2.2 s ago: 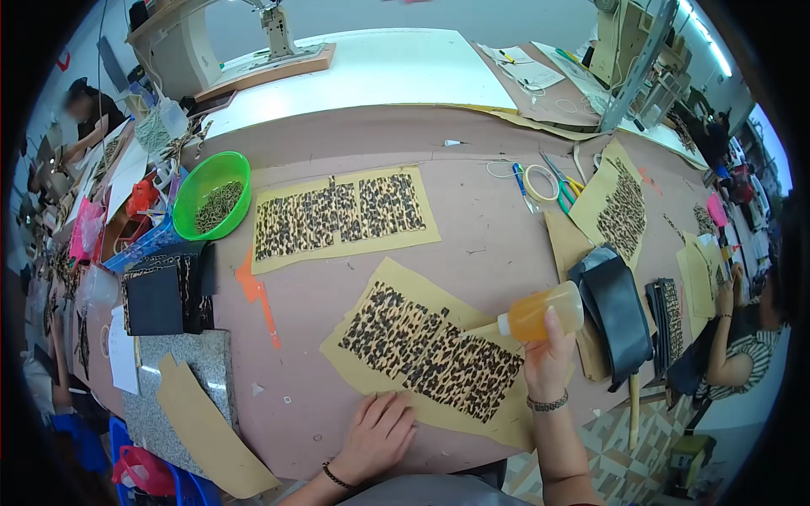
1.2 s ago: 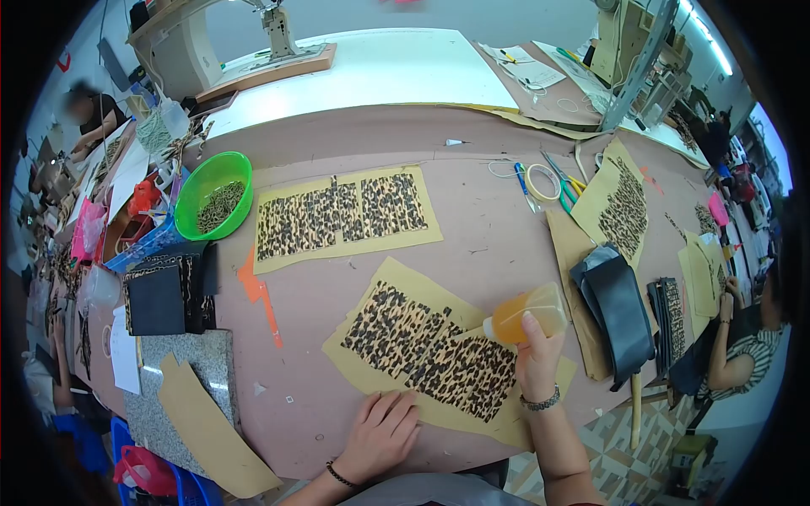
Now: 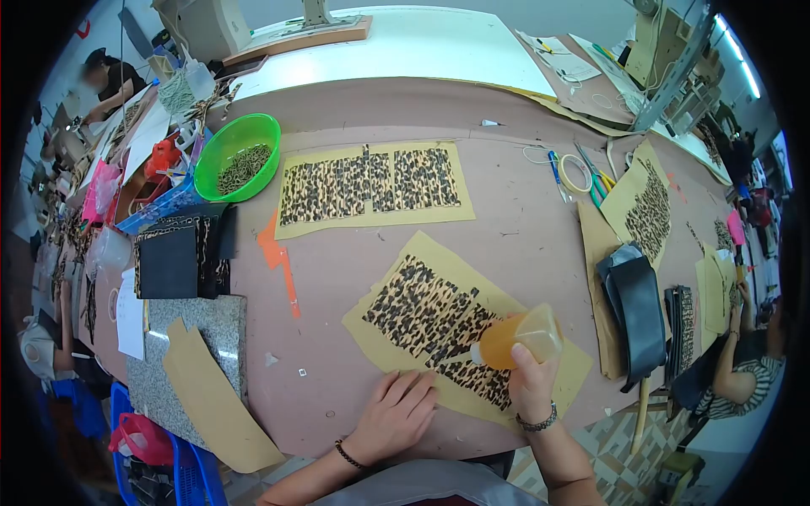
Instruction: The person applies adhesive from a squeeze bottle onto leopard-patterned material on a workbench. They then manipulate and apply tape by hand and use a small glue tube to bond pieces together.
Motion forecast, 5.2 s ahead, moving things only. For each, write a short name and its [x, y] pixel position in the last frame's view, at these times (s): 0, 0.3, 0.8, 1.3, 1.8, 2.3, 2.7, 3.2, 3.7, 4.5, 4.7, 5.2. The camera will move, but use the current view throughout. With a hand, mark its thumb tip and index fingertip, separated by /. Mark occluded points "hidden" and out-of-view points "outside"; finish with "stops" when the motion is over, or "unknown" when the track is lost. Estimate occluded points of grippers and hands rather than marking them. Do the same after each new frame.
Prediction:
squeeze bottle of amber glue: [518, 339] [521, 338] [534, 329] [559, 307] [579, 303] [569, 305] [561, 310] [547, 326] [524, 347] [543, 333] [535, 339] [562, 314]
right hand: [510, 350]/[525, 310] [518, 346]/[526, 312] [526, 337]/[547, 306] [558, 308]/[569, 283] [586, 300]/[589, 281] [570, 304]/[577, 285] [563, 312]/[571, 289] [543, 330]/[558, 303] [518, 357]/[534, 321] [536, 342]/[550, 310] [531, 345]/[551, 314] [563, 315]/[572, 290]

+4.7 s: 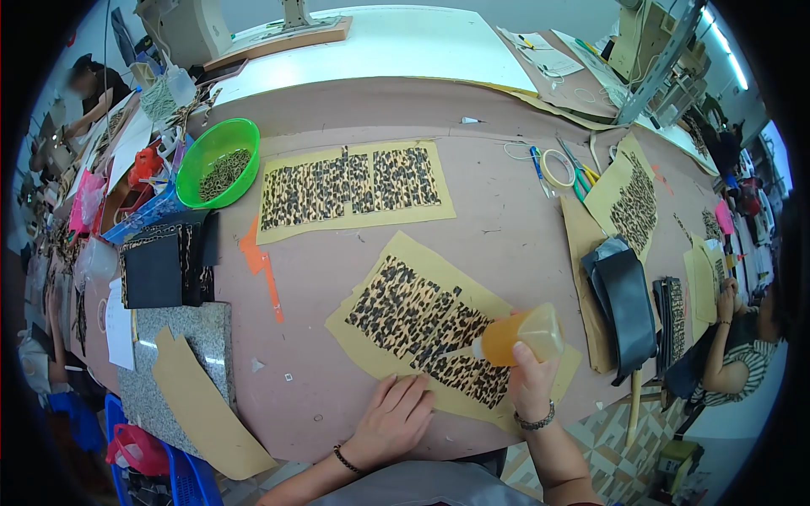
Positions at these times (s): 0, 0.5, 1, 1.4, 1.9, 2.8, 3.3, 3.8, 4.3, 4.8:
squeeze bottle of amber glue: [520, 336] [547, 310] [567, 308] [558, 313] [547, 320] [517, 352] [535, 337] [552, 317] [579, 311] [564, 310]
right hand: [516, 343]/[536, 310] [547, 312]/[556, 286] [569, 310]/[581, 284] unknown

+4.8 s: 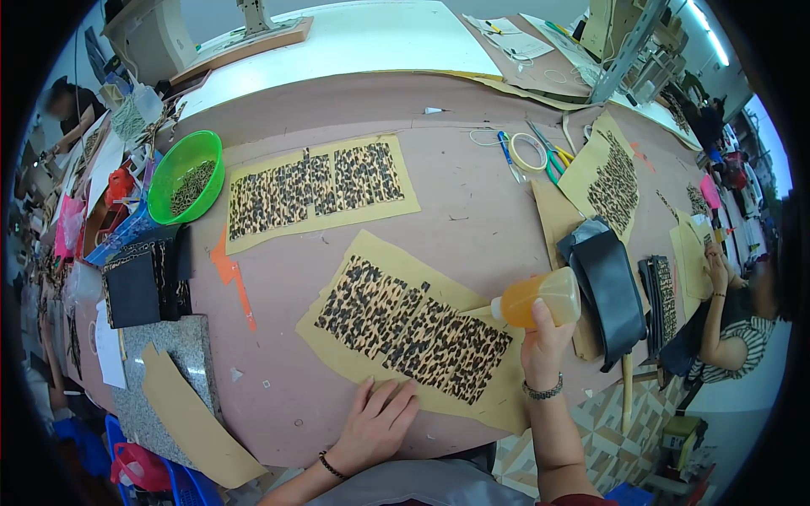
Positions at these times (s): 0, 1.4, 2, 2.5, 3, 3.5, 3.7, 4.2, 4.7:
squeeze bottle of amber glue: [538, 300] [500, 341] [497, 345] [528, 313] [573, 293] [550, 301] [546, 299] [537, 312] [516, 336]
right hand: [537, 302]/[550, 275] [494, 353]/[515, 311] [487, 359]/[509, 317] [525, 319]/[536, 286] [576, 294]/[583, 266] [552, 301]/[558, 277] [549, 301]/[554, 278] [537, 315]/[545, 287] [512, 345]/[529, 307]

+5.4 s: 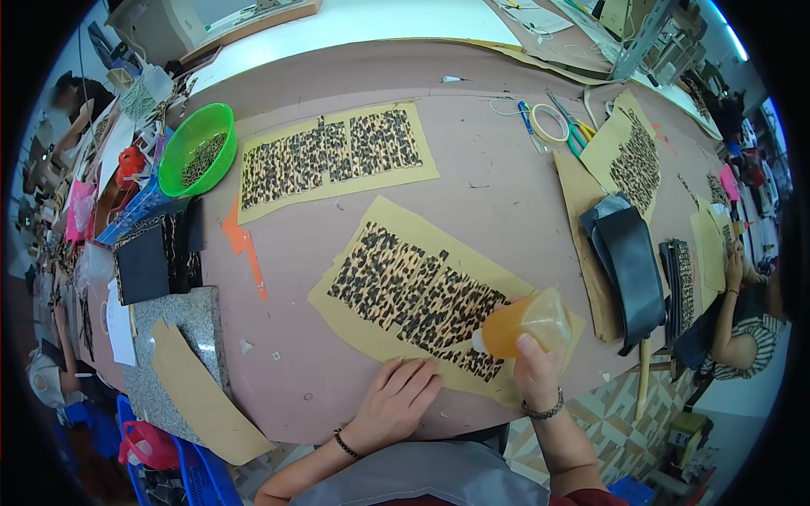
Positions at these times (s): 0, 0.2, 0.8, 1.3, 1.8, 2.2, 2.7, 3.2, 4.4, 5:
squeeze bottle of amber glue: [523, 325] [536, 315] [567, 285] [578, 282] [575, 282] [564, 294] [546, 314] [530, 332] [589, 288] [582, 287]
right hand: [519, 337]/[532, 294] [531, 325]/[549, 285] [570, 288]/[583, 257] [583, 283]/[588, 258] [575, 283]/[586, 258] [565, 298]/[573, 269] [546, 323]/[555, 288] [528, 343]/[537, 301] [598, 289]/[601, 262] [584, 288]/[592, 262]

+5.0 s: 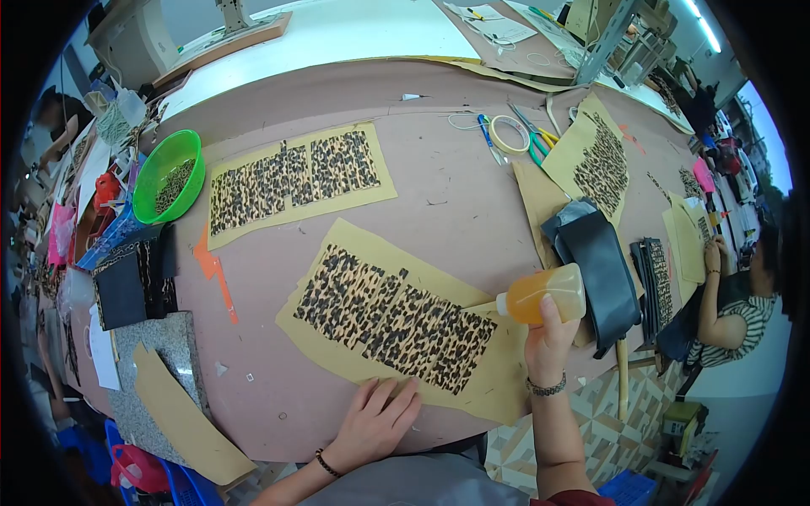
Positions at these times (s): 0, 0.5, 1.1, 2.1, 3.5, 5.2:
squeeze bottle of amber glue: [544, 296] [537, 307] [518, 328] [521, 330] [554, 300] [514, 347]
right hand: [545, 298]/[554, 270] [534, 312]/[546, 282] [514, 338]/[530, 299] [516, 341]/[529, 302] [561, 299]/[561, 280] [513, 357]/[525, 317]

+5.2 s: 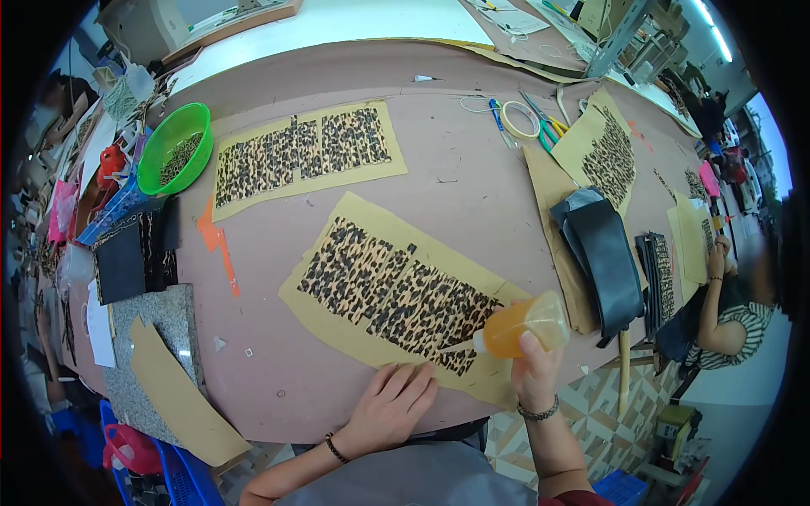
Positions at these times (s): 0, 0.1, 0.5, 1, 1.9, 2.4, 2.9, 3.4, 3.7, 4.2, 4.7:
squeeze bottle of amber glue: [523, 326] [520, 330] [533, 319] [555, 291] [564, 285] [559, 292] [542, 311] [525, 335] [533, 329] [555, 302] [578, 290]
right hand: [521, 336]/[534, 297] [517, 340]/[531, 300] [530, 328]/[543, 291] [555, 294]/[566, 267] [568, 285]/[573, 262] [562, 293]/[567, 269] [538, 320]/[550, 286] [526, 345]/[531, 307] [529, 341]/[546, 299] [556, 306]/[564, 277] [580, 290]/[592, 262]

